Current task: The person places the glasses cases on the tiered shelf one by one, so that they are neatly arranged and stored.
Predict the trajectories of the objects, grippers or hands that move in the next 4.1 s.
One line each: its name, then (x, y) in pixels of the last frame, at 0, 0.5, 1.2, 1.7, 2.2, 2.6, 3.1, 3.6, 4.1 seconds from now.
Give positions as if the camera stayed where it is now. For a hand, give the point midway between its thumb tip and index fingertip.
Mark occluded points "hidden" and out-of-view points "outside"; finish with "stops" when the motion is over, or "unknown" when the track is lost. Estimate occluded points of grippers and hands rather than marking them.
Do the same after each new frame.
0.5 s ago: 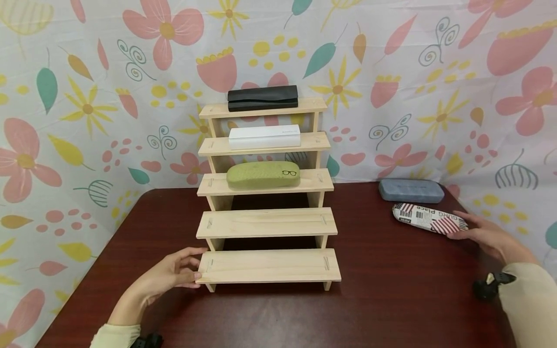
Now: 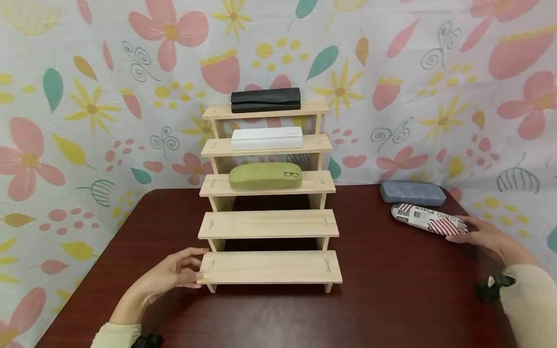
newspaper-print glasses case with red stripes: (426, 219) (421, 217) (413, 206) (400, 196) (385, 192) (356, 199) (297, 209) (269, 219) (265, 220)

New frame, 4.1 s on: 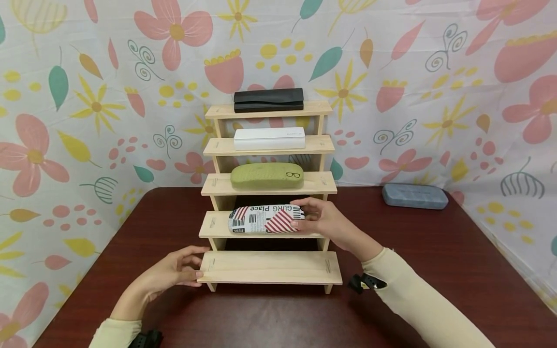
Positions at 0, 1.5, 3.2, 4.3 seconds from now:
right hand: (301, 214) (385, 187) unknown

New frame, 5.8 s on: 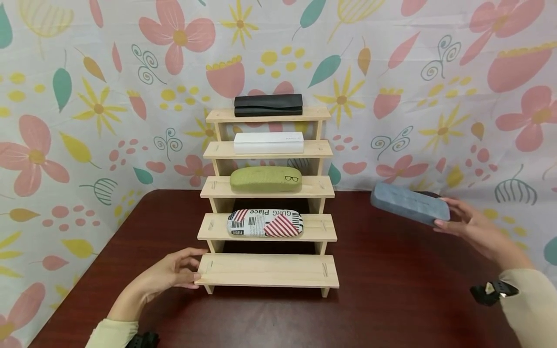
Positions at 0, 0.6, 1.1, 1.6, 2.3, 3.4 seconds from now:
blue-gray glasses case: (410, 205) (397, 224) (375, 238) (340, 250) (275, 270) (263, 264)
right hand: (445, 212) (436, 227) (415, 238) (379, 248) (315, 266) (299, 262)

